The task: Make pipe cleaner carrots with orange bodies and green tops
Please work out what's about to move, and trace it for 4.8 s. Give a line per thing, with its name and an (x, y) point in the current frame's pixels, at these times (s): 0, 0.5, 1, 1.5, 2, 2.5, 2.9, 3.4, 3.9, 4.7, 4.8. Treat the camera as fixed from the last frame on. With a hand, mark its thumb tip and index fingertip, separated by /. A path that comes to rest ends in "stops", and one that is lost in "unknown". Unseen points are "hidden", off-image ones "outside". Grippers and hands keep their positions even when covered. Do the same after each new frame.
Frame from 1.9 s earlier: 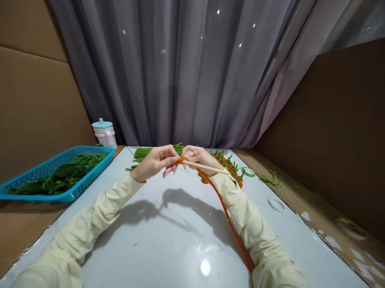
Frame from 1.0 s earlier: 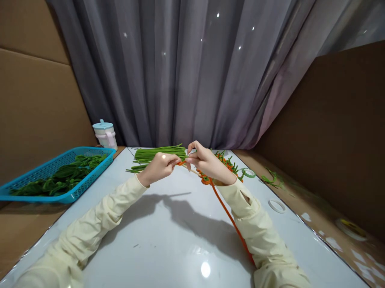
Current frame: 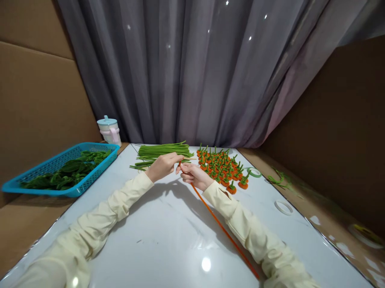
orange pipe cleaner: (212, 214) (185, 191) (189, 197) (189, 203) (188, 208) (185, 189) (191, 206) (183, 210) (183, 196) (182, 204) (183, 204)
wooden stick: (185, 161) (187, 208) (197, 197) (190, 188) (175, 200) (191, 194) (189, 187) (186, 219) (194, 210) (192, 218) (192, 218)
left hand: (174, 161)/(183, 161) (180, 184)/(177, 193) (184, 182)/(181, 189) (175, 190)/(184, 189) (163, 196)/(171, 203) (183, 183)/(180, 193) (177, 192)/(186, 190) (177, 198)/(179, 208) (185, 187)/(181, 196) (181, 198)/(180, 206) (184, 200)/(181, 207)
right hand: (178, 165)/(180, 171) (193, 192)/(191, 191) (181, 197)/(181, 203) (181, 199)/(180, 208) (187, 204)/(191, 218) (187, 195)/(188, 203) (182, 196)/(182, 206) (188, 212)/(194, 224) (188, 198)/(185, 208) (186, 201)/(186, 209) (186, 201)/(188, 209)

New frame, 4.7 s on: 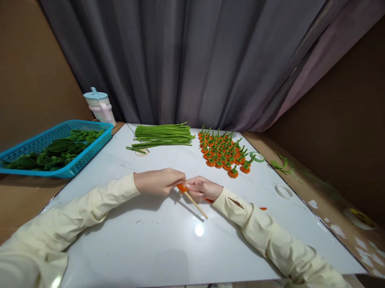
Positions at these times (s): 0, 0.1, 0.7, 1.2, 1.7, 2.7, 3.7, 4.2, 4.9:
orange pipe cleaner: (183, 188) (184, 188) (190, 181) (194, 186) (197, 189) (188, 196) (185, 175) (195, 190) (198, 190)
wooden stick: (193, 202) (194, 202) (204, 190) (199, 168) (194, 173) (200, 205) (197, 171) (198, 174) (190, 173)
left hand: (182, 182)/(181, 189) (185, 184)/(182, 190) (188, 178)/(185, 186) (183, 170)/(185, 174) (179, 175)/(185, 174) (183, 191)/(186, 198) (186, 170)/(184, 176) (182, 174)/(188, 175) (178, 175)/(183, 175)
right hand: (187, 185)/(187, 193) (187, 185)/(189, 193) (190, 181)/(186, 189) (186, 174)/(185, 184) (185, 175)/(183, 185) (191, 197)/(202, 202) (187, 177)/(187, 186) (185, 178)/(184, 187) (186, 176)/(182, 184)

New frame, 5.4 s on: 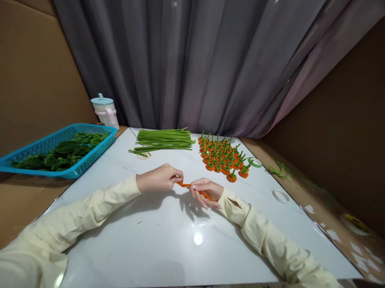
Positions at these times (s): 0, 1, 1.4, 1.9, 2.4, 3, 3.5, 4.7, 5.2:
orange pipe cleaner: (191, 187) (192, 180) (196, 187) (195, 189) (188, 185) (188, 176) (192, 182) (192, 185) (189, 185)
wooden stick: (182, 183) (200, 170) (198, 172) (187, 175) (189, 195) (199, 172) (196, 174) (185, 183) (190, 193)
left hand: (179, 180)/(180, 189) (187, 172)/(192, 169) (185, 171)/(191, 172) (175, 172)/(183, 168) (179, 183)/(174, 187) (187, 171)/(183, 176) (173, 175)/(188, 173) (168, 177)/(179, 181) (179, 181)/(170, 189)
right hand: (194, 188)/(194, 196) (190, 179)/(188, 184) (189, 179)/(184, 185) (186, 181)/(182, 191) (191, 183)/(192, 193) (189, 179)/(187, 188) (188, 174)/(185, 187) (190, 180)/(189, 192) (193, 182)/(195, 191)

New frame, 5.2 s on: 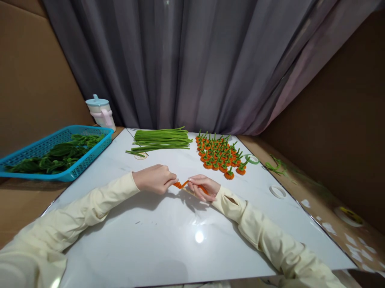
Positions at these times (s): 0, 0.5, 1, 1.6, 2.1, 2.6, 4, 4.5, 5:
orange pipe cleaner: (186, 183) (184, 183) (191, 185) (193, 188) (192, 198) (188, 183) (183, 189) (197, 191) (197, 190)
wooden stick: (187, 191) (194, 189) (197, 175) (184, 178) (188, 204) (196, 180) (192, 194) (192, 175) (192, 175)
left hand: (176, 180)/(167, 188) (182, 185)/(170, 187) (183, 176)/(174, 184) (177, 177)/(170, 182) (178, 193)/(163, 194) (185, 178)/(171, 183) (179, 186)/(164, 185) (182, 177)/(174, 184) (179, 179)/(180, 179)
right hand: (190, 180)/(192, 190) (188, 181)/(192, 188) (184, 181)/(186, 187) (183, 180)/(185, 190) (188, 194)/(194, 202) (188, 182)/(191, 192) (190, 189)/(195, 197) (184, 180)/(187, 191) (185, 180)/(187, 192)

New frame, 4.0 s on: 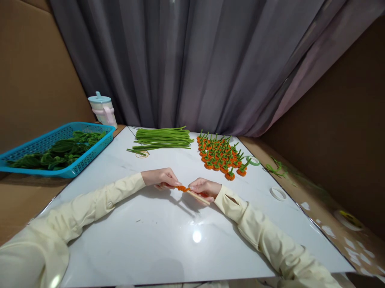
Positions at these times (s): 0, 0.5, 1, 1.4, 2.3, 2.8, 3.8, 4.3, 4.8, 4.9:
orange pipe cleaner: (185, 189) (198, 191) (199, 190) (199, 189) (198, 189) (200, 193) (199, 190) stops
wooden stick: (194, 194) (194, 175) (193, 175) (193, 174) (188, 177) (186, 191) (182, 186) (186, 194) (188, 191) (188, 191)
left hand: (182, 186)/(166, 184) (183, 177)/(175, 183) (181, 179)/(182, 179) (180, 178)/(186, 171) (179, 176)/(186, 177) (179, 182)/(179, 186) (178, 178)/(180, 182) (179, 182)/(181, 187) (180, 185)/(177, 189) (180, 185)/(178, 189)
right hand: (192, 189)/(196, 197) (186, 180)/(189, 191) (187, 180)/(189, 192) (187, 180)/(189, 191) (186, 180)/(187, 191) (188, 187)/(192, 197) (187, 186)/(187, 196) (189, 187)/(194, 195) (189, 184)/(193, 193) (189, 184)/(193, 193)

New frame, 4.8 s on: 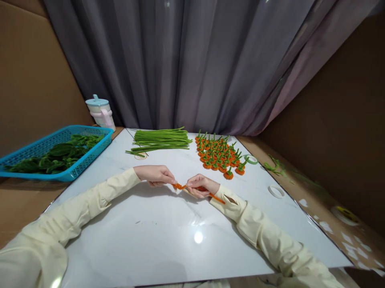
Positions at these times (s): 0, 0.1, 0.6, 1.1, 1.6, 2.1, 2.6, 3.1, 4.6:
wooden stick: (186, 191) (187, 191) (186, 190) (187, 190) (186, 190) (187, 190) (187, 191) (190, 191) (187, 178)
left hand: (179, 185)/(176, 190) (179, 185)/(176, 189) (180, 183)/(167, 189) (179, 183)/(168, 188) (179, 183)/(168, 188) (179, 181)/(167, 187) (179, 182)/(168, 188) (179, 184)/(170, 190) (179, 175)/(171, 185)
right hand: (188, 184)/(191, 192) (188, 184)/(192, 192) (188, 184)/(192, 192) (188, 184)/(192, 191) (188, 184)/(192, 192) (189, 184)/(192, 191) (188, 184)/(192, 192) (189, 184)/(194, 191) (187, 183)/(181, 190)

